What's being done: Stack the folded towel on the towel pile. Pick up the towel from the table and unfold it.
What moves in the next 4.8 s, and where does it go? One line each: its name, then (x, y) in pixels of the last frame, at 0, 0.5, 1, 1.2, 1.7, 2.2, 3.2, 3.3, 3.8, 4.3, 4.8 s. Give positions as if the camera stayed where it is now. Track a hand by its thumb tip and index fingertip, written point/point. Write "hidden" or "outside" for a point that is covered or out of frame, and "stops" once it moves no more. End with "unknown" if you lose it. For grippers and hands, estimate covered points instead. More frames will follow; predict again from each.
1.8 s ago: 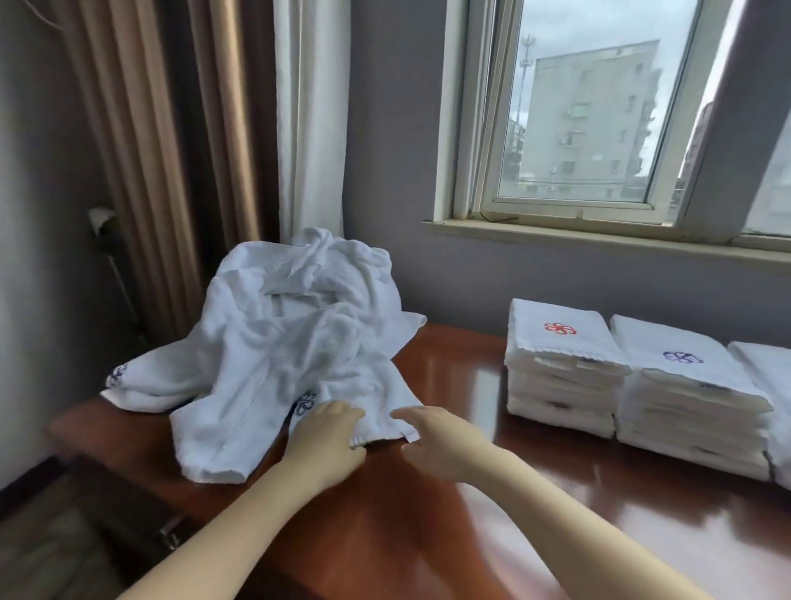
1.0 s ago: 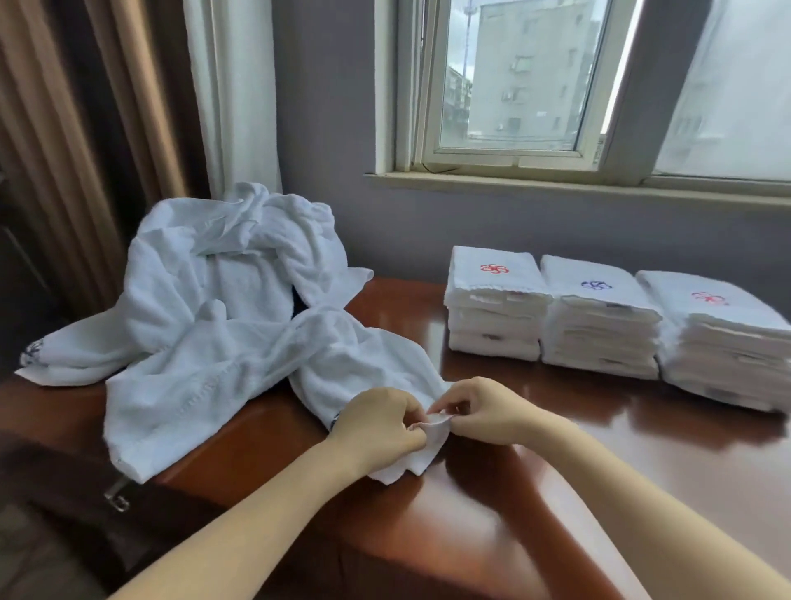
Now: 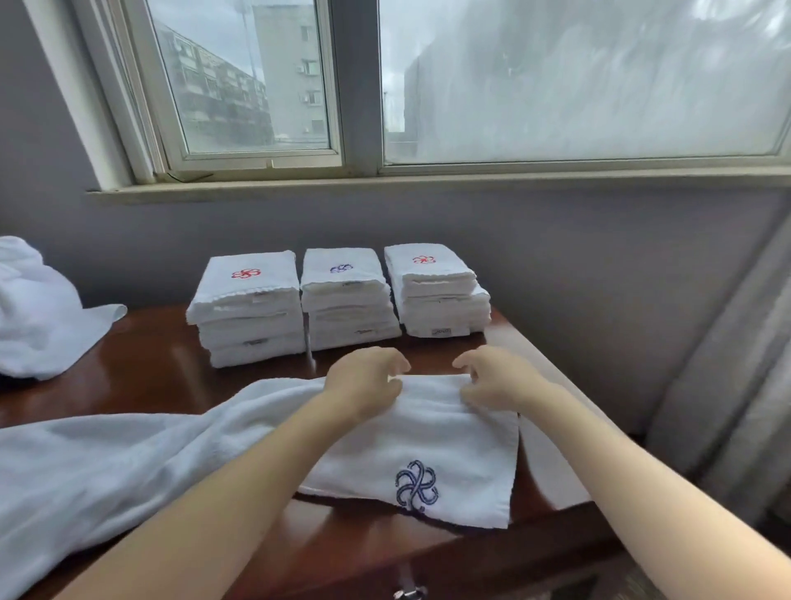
white towel with purple flower logo: (235, 439) (290, 411) (306, 412) (257, 419) (283, 430) (283, 432) (221, 364) (221, 367) (248, 448) (200, 472) (263, 441)
left hand: (396, 375)/(408, 362) (390, 351)/(379, 348) (396, 308)/(383, 304) (404, 406)/(398, 392) (270, 384)/(285, 385) (196, 414)/(209, 434) outside outside (109, 385)/(84, 340) (359, 400)/(366, 395) (416, 386)/(406, 357)
right hand: (467, 388)/(454, 363) (488, 318)/(477, 317) (509, 305)/(496, 303) (504, 396)/(496, 394) (350, 376)/(337, 360) (363, 407)/(372, 386) (415, 267)/(399, 254) (419, 243)/(398, 230) (351, 346)/(325, 303) (392, 389)/(394, 373) (440, 394)/(437, 360)

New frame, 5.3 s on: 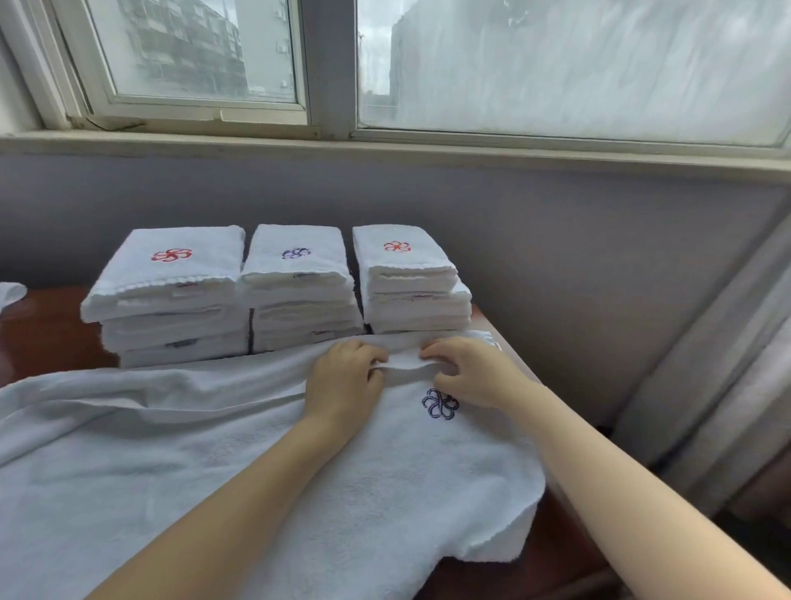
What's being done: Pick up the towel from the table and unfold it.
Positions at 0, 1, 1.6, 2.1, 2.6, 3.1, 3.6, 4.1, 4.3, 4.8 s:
white towel with purple flower logo: (229, 452) (196, 513) (254, 495) (254, 495) (244, 542) (200, 544) (175, 512) (171, 479) (179, 478) (243, 492)
left hand: (376, 363)/(384, 353) (377, 449)/(374, 435) (421, 441)/(427, 411) (455, 424)/(457, 400) (311, 431)/(326, 415) outside outside outside outside outside
right hand: (441, 377)/(420, 354) (481, 431)/(456, 430) (459, 427)/(447, 382) (500, 432)/(469, 376) (359, 424)/(339, 378) (51, 494)/(20, 450) outside outside outside outside

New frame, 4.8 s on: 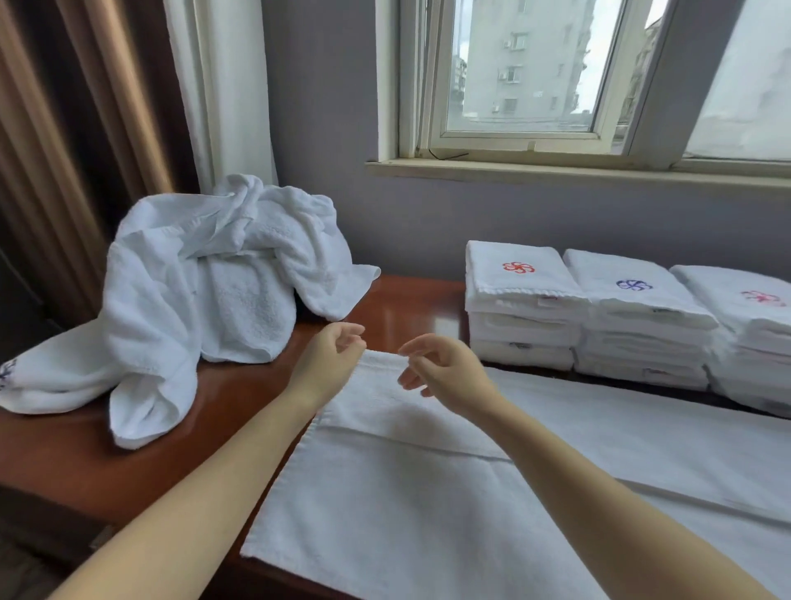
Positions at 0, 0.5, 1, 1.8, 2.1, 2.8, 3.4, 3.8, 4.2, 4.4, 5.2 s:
white towel with purple flower logo: (544, 482) (544, 482) (544, 482) (544, 482) (636, 521) (639, 466) (605, 447) (590, 461) (590, 461) (590, 461) (564, 479)
left hand: (362, 339)/(365, 328) (539, 431)/(534, 396) (459, 419)/(430, 382) outside/(368, 512) (317, 572)/(309, 552) (366, 359)/(366, 362) (431, 380)/(437, 361) (416, 392)/(406, 359) (367, 391)/(357, 359) (414, 398)/(407, 367) (767, 529)/outside
right hand: (417, 360)/(400, 358) (612, 438)/(597, 405) (632, 463)/(627, 433) outside outside (531, 374)/(519, 381) (503, 376)/(493, 376) (494, 381)/(484, 379) (462, 384)/(454, 385) (497, 389)/(487, 384) outside

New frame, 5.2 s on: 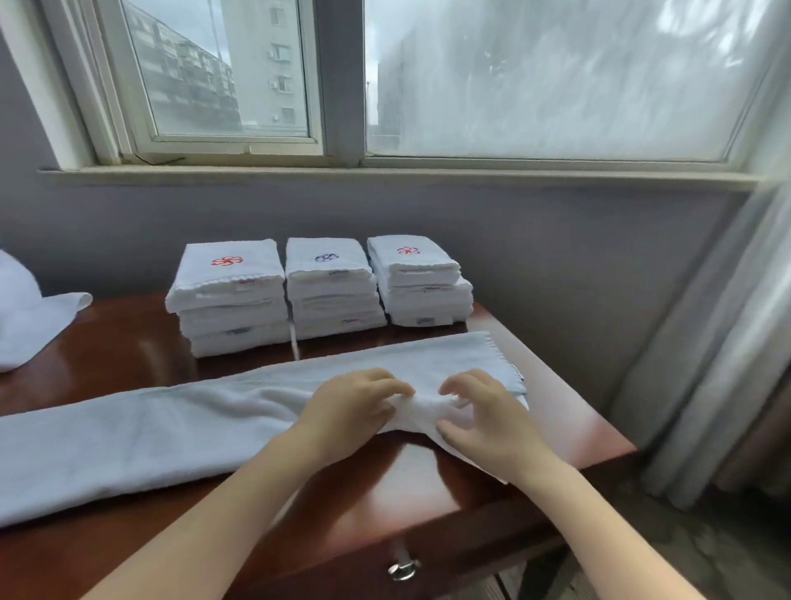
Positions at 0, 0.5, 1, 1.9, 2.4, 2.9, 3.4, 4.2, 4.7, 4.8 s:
white towel with purple flower logo: (247, 427) (295, 416) (327, 408) (290, 422) (290, 422) (290, 422) (269, 419) (340, 412) (370, 404) (369, 405)
left hand: (390, 400)/(413, 387) (424, 355)/(414, 371) (431, 337)/(415, 353) (333, 365)/(350, 350) (192, 407)/(199, 377) (16, 436)/outside outside (266, 340)/(257, 307) (253, 388)/(267, 362) (257, 400)/(259, 368)
right hand: (441, 421)/(439, 397) (477, 425)/(480, 388) (516, 336)/(528, 363) (379, 375)/(373, 349) (217, 410)/(222, 379) (106, 444)/(117, 405) (100, 447)/(115, 403) (251, 311)/(218, 347) (314, 376)/(315, 353) (307, 385)/(320, 346)

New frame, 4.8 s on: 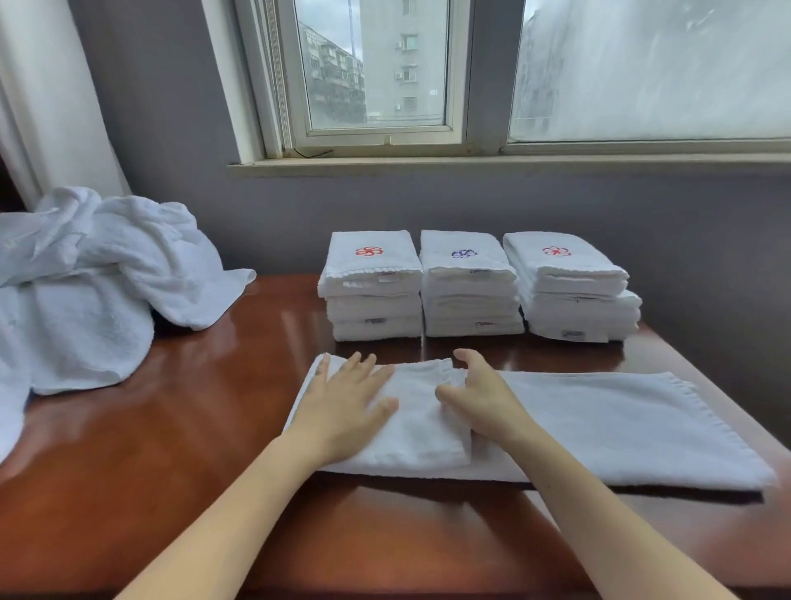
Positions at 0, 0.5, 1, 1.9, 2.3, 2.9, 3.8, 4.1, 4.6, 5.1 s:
white towel with purple flower logo: (507, 423) (505, 423) (505, 423) (466, 427) (463, 420) (423, 411) (390, 419) (390, 419) (383, 433) (432, 453)
left hand: (392, 396)/(393, 362) (393, 403)/(388, 358) (447, 416)/(451, 376) (651, 417)/(661, 405) (612, 310)/(639, 361) (405, 326)/(417, 330) (373, 374)/(387, 344) (380, 376)/(389, 350) (369, 389)/(347, 386) (365, 440)/(375, 384)
right hand: (441, 390)/(454, 349) (411, 394)/(415, 358) (484, 397)/(486, 364) (664, 400)/(676, 366) (670, 359)/(650, 323) (446, 351)/(439, 304) (399, 388)/(405, 353) (408, 396)/(421, 355) (440, 363)/(450, 338) (470, 420)/(486, 371)

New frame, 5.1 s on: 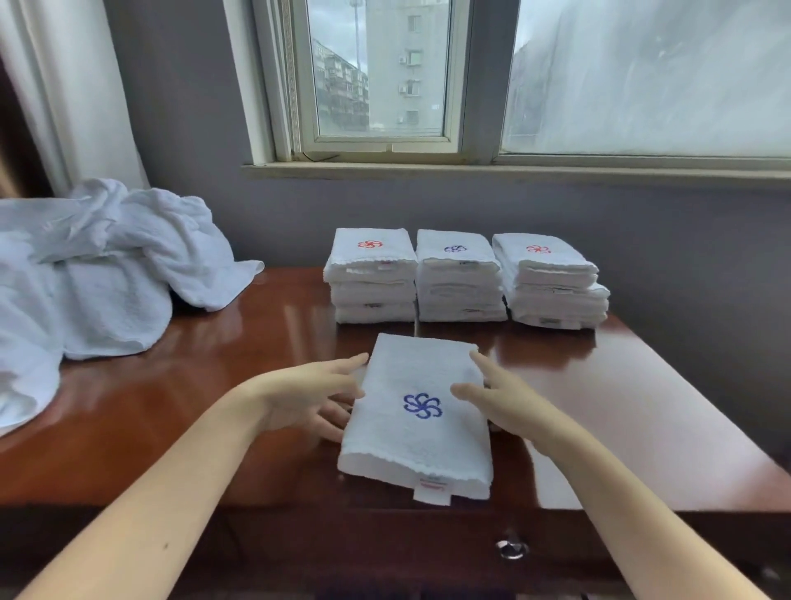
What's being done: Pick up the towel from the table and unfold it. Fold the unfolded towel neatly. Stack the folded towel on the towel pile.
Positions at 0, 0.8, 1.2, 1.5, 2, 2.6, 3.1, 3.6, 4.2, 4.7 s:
white towel with purple flower logo: (420, 411) (423, 389) (382, 288) (371, 224) (378, 220) (379, 250) (393, 243) stops
crumpled white towel: (25, 303) (25, 303) (25, 303) (25, 303) (25, 303) (25, 303) (25, 303) (25, 303) (25, 303) (1, 298)
left hand: (363, 395)/(373, 352) (368, 412)/(382, 335) (319, 313)/(333, 220) (316, 238)/(330, 158) (337, 217)/(338, 166) (339, 244)/(344, 230) (275, 278)/(271, 258) (154, 299)/(152, 278) (51, 276)/(29, 224) (106, 269)/(108, 272)
right hand: (453, 382)/(470, 344) (489, 417)/(466, 327) (442, 323)/(422, 225) (421, 249)/(407, 163) (410, 211)/(399, 163) (406, 236)/(393, 230) (298, 254)/(280, 243) (205, 288)/(190, 273) (159, 282)/(143, 269) (129, 280)/(95, 225)

